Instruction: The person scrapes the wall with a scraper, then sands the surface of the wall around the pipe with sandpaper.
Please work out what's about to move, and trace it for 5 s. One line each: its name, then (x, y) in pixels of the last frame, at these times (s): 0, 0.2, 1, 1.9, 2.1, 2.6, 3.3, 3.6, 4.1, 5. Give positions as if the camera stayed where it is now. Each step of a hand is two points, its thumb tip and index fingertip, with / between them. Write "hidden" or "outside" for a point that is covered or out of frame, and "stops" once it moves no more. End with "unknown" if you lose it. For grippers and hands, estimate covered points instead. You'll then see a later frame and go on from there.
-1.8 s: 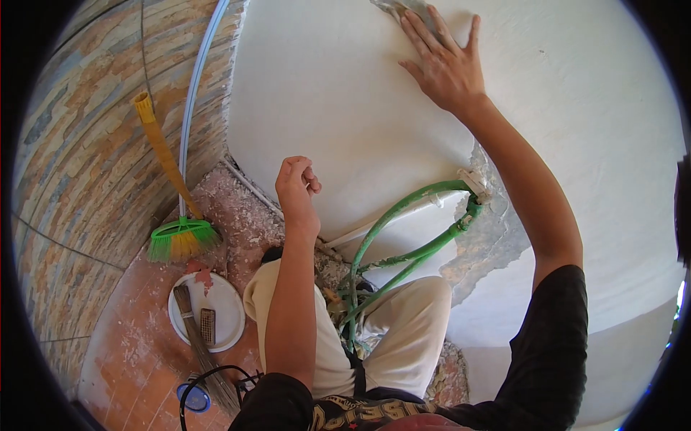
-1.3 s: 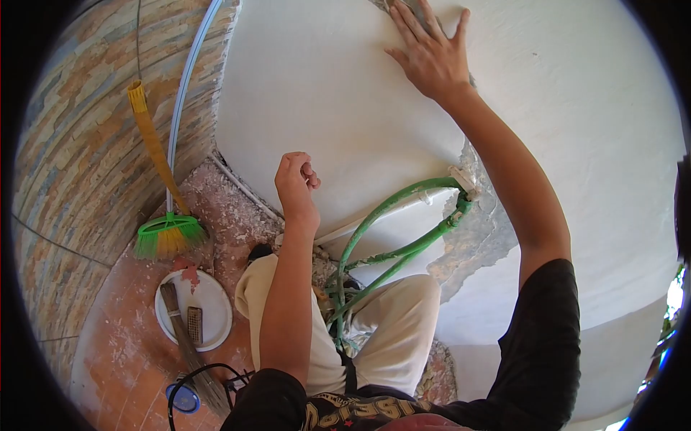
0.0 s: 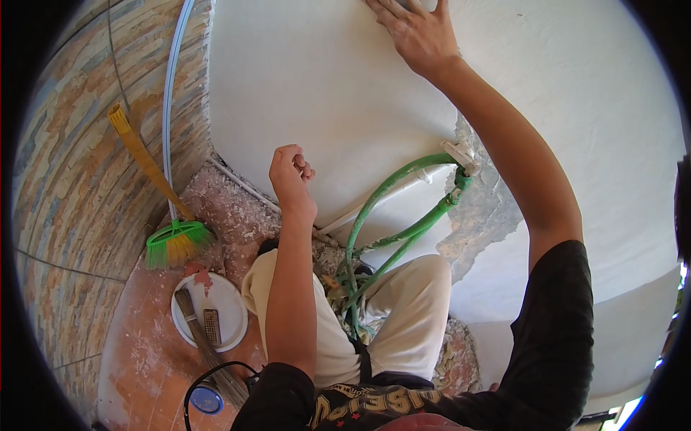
folded sandpaper: (378, 3) (383, 8) (383, 9) (383, 7) outside outside outside outside outside outside
left hand: (297, 147)/(297, 154) (290, 147)/(290, 155) (296, 145)/(296, 153) (281, 148)/(283, 151) (296, 143)/(296, 153) (296, 144)/(298, 148) (287, 144)/(289, 148) (291, 141)/(291, 148) stops
right hand: (391, 22)/outside (403, 34)/(380, 1) (399, 34)/(378, 2) (418, 36)/(384, 9) (373, 6)/outside outside (352, 0)/outside outside outside (346, 1)/outside

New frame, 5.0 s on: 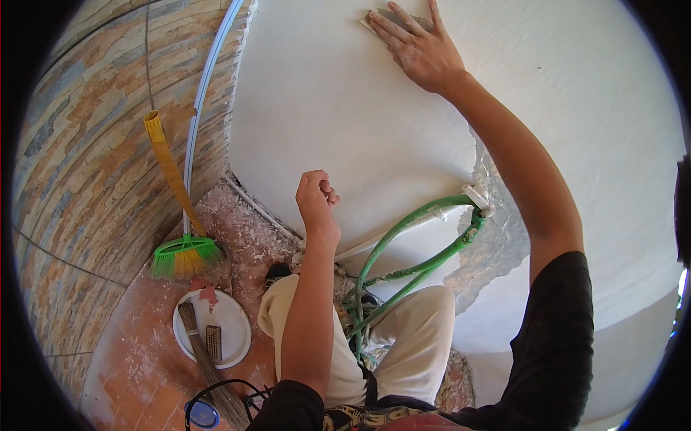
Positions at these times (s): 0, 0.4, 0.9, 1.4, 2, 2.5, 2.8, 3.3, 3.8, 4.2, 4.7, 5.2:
folded sandpaper: (375, 23) (379, 21) (385, 25) (376, 20) (411, 53) (465, 99) (474, 106) (460, 80) (454, 86) (460, 95) (444, 72) (425, 50)
right hand: (387, 44)/(370, 16) (389, 45)/(374, 12) (405, 51)/(383, 22) (386, 46)/(376, 14) (432, 82)/(414, 48) (470, 128)/(464, 94) (474, 133)/(472, 98) (459, 101)/(457, 63) (458, 114)/(451, 80) (462, 121)/(456, 88) (446, 102)/(441, 69) (424, 72)/(423, 33)

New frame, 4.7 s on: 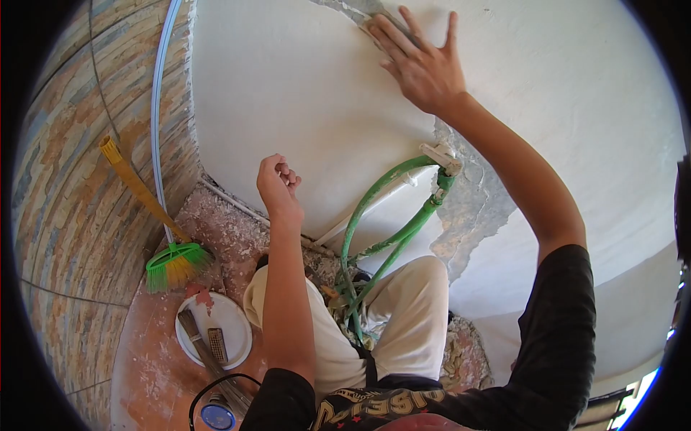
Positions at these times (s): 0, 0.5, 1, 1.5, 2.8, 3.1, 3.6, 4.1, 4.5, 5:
folded sandpaper: (379, 32) (354, 14) (348, 16) (347, 10) (488, 204) (485, 201) (479, 213) (480, 221) (466, 218) (476, 223)
left hand: (276, 153)/(278, 162) (282, 153)/(284, 162) (283, 154)/(284, 162) (289, 154)/(288, 162) (302, 170)/(301, 177) (313, 172)/(311, 178) (334, 174)/(332, 178) (320, 179)/(317, 180) (341, 196)/(336, 196) (334, 228)/(331, 224)
right hand: (387, 61)/(375, 29) (357, 36)/outside (365, 35)/(346, 9) (360, 27)/(340, 1) (505, 221)/(480, 196) (500, 212)/(479, 191) (470, 220)/(483, 208) (469, 220)/(488, 213) (455, 224)/(474, 214) (467, 225)/(483, 219)

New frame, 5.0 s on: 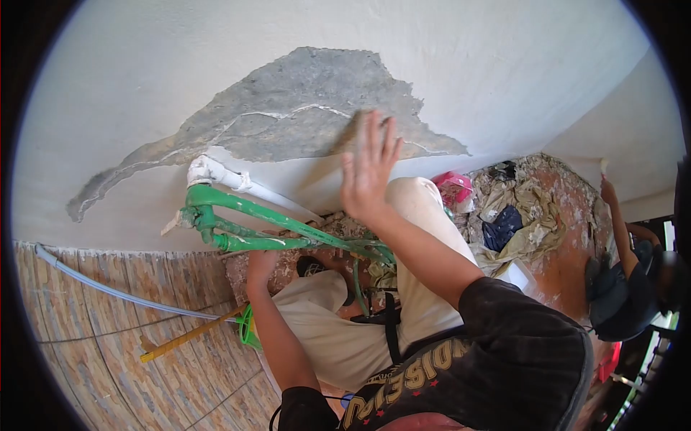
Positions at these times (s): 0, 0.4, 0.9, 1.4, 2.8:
folded sandpaper: (362, 134) (350, 140) (348, 136) (361, 129) (346, 134)
right hand: (349, 151)/(370, 115) (343, 159)/(352, 124) (347, 153)/(345, 153) (363, 137)/(372, 136) (352, 143)/(345, 153)

